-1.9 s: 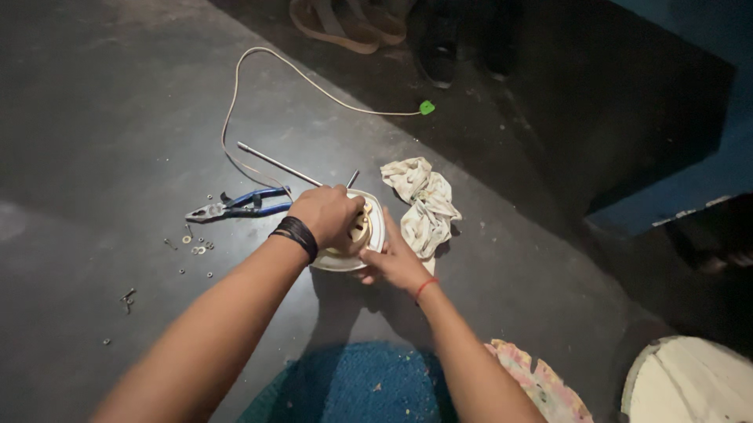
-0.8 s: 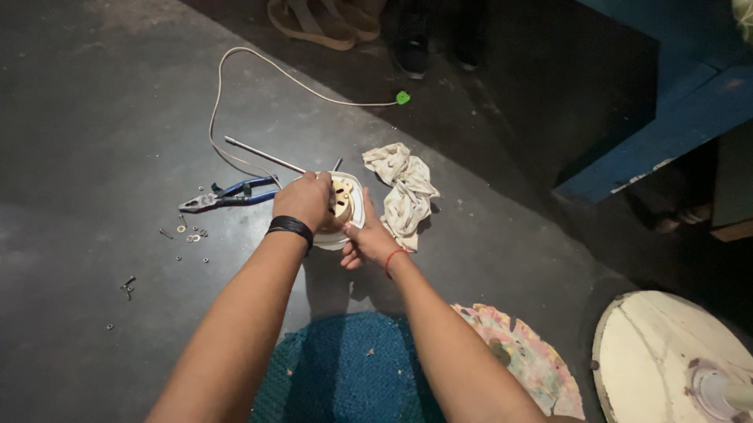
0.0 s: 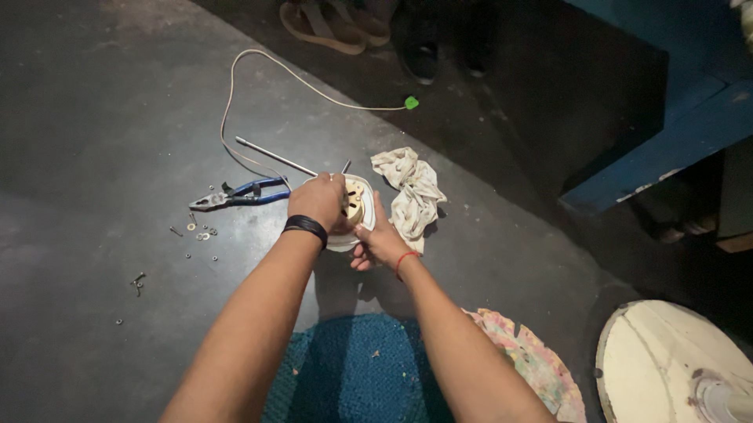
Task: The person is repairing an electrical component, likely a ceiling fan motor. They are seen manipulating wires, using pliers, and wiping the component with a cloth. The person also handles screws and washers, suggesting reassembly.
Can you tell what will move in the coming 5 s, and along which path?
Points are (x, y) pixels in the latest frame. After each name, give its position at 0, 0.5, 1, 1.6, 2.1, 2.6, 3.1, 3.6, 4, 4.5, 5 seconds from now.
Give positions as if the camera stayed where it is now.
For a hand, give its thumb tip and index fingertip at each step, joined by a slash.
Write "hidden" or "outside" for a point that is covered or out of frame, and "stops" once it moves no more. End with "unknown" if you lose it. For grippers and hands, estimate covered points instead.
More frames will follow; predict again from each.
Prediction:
left hand: (352, 228)/(338, 189) (351, 227)/(338, 189) (351, 229)/(338, 188) (356, 226)/(340, 191) (355, 223)/(341, 188) (359, 218)/(340, 187) (358, 221)/(337, 188) (356, 222)/(337, 187) (350, 229)/(337, 187) (339, 197)/(334, 188) (350, 225)/(336, 186)
right hand: (357, 230)/(380, 195) (357, 231)/(381, 196) (358, 232)/(380, 196) (358, 230)/(380, 196) (359, 231)/(381, 196) (358, 229)/(380, 194) (360, 229)/(383, 194) (363, 218)/(376, 179) (442, 170)/(487, 159) (339, 225)/(323, 180) (407, 189)/(430, 155)

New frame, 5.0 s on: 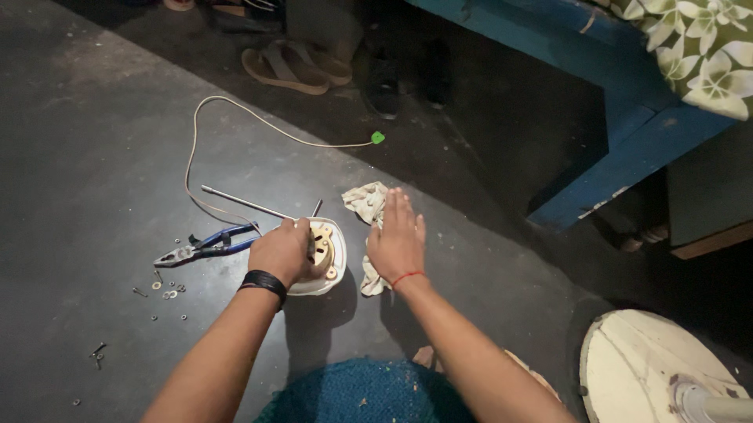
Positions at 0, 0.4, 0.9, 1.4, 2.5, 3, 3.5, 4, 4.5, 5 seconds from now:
stained white cloth: (369, 216) (369, 216) (369, 216) (410, 187) (448, 206) (399, 221) stops
left hand: (322, 270)/(304, 231) (321, 268)/(304, 233) (320, 268)/(304, 233) (324, 264)/(303, 232) (323, 270)/(305, 232) (322, 271)/(305, 233) (322, 271)/(304, 233) (302, 242)/(293, 228) (315, 264)/(306, 228) (314, 278)/(301, 238)
right hand: (375, 227)/(395, 191) (380, 226)/(403, 188) (392, 253)/(406, 206) (430, 208)/(438, 196) (447, 228)/(440, 209) (386, 265)/(371, 242) (354, 245)/(353, 221) (301, 236)/(295, 216) (312, 241)/(307, 216) (303, 246)/(302, 231)

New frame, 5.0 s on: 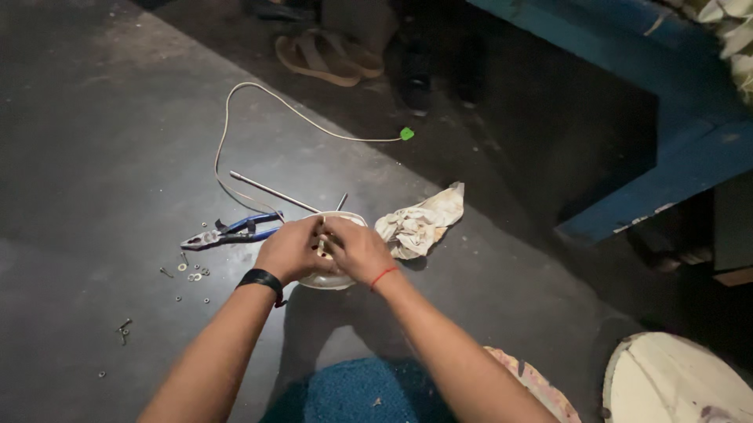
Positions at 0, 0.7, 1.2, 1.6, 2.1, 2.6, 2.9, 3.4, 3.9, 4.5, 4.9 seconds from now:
metal screw: (166, 273) (166, 273) (166, 273) hidden hidden hidden hidden hidden hidden hidden (258, 231)
left hand: (334, 272)/(323, 231) (307, 263)/(300, 240) (293, 252)/(294, 241) (175, 264)/(167, 258) (168, 268)/(165, 263) (294, 261)/(298, 254) (312, 263)/(316, 257) (320, 267)/(326, 259) (321, 268)/(328, 262) (324, 268)/(328, 261) (246, 235)/(246, 228)
right hand: (325, 239)/(325, 224) (334, 231)/(339, 225) (323, 248)/(338, 214) (331, 245)/(338, 217) (338, 237)/(333, 212) (340, 237)/(336, 212) (340, 237)/(337, 213) stops

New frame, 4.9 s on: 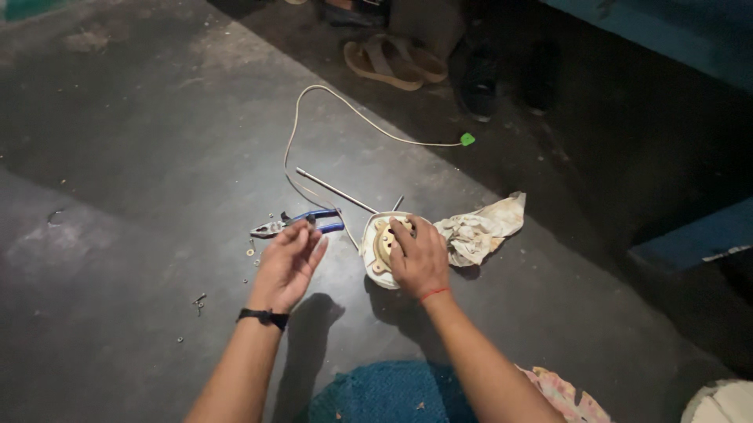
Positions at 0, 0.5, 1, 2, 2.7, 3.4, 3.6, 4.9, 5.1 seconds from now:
metal screw: (313, 230) (327, 215) (333, 219) hidden hidden hidden hidden hidden hidden
left hand: (302, 234)/(303, 226) (317, 220)/(315, 208) (318, 217)/(323, 215) (348, 277)/(349, 271) (373, 280)/(380, 270) (364, 265)/(368, 260) (364, 266)/(369, 262) (368, 271)/(372, 265) (371, 266)/(372, 259)

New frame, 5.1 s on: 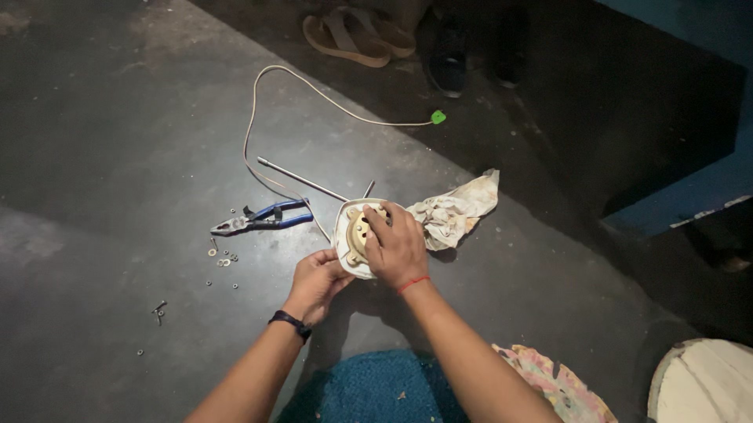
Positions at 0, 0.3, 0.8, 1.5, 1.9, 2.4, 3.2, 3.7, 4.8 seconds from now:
flat metal washer: (212, 251) (212, 251) (212, 251) (212, 251) hidden hidden (353, 261) (342, 250) hidden
left hand: (350, 261)/(351, 253) (348, 258)/(338, 250) (346, 261)/(337, 253) (343, 263)/(341, 256) (230, 261)/(225, 260) (215, 254)/(209, 254) (352, 260)/(355, 261) (338, 249)/(335, 246) (341, 251)/(338, 249)
right hand: (370, 235)/(367, 207) (369, 235)/(366, 207) (353, 252)/(341, 236) (355, 271)/(353, 258) (352, 270)/(351, 257) (350, 262)/(349, 257) (351, 260)/(347, 250) stops

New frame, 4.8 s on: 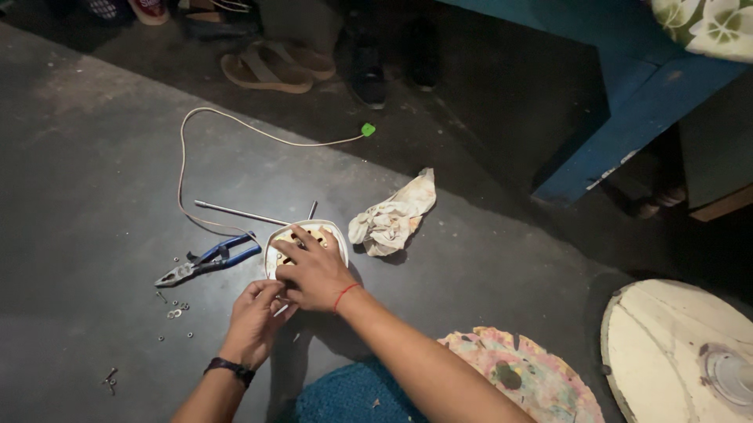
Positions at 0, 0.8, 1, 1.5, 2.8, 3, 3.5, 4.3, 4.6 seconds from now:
left hand: (279, 285)/(276, 283) (266, 286)/(268, 285) (269, 296)/(268, 284) (270, 310)/(266, 293) (190, 297)/(184, 299) (258, 296)/(259, 293) (278, 282)/(280, 283) (270, 286)/(275, 285) (274, 294)/(279, 283)

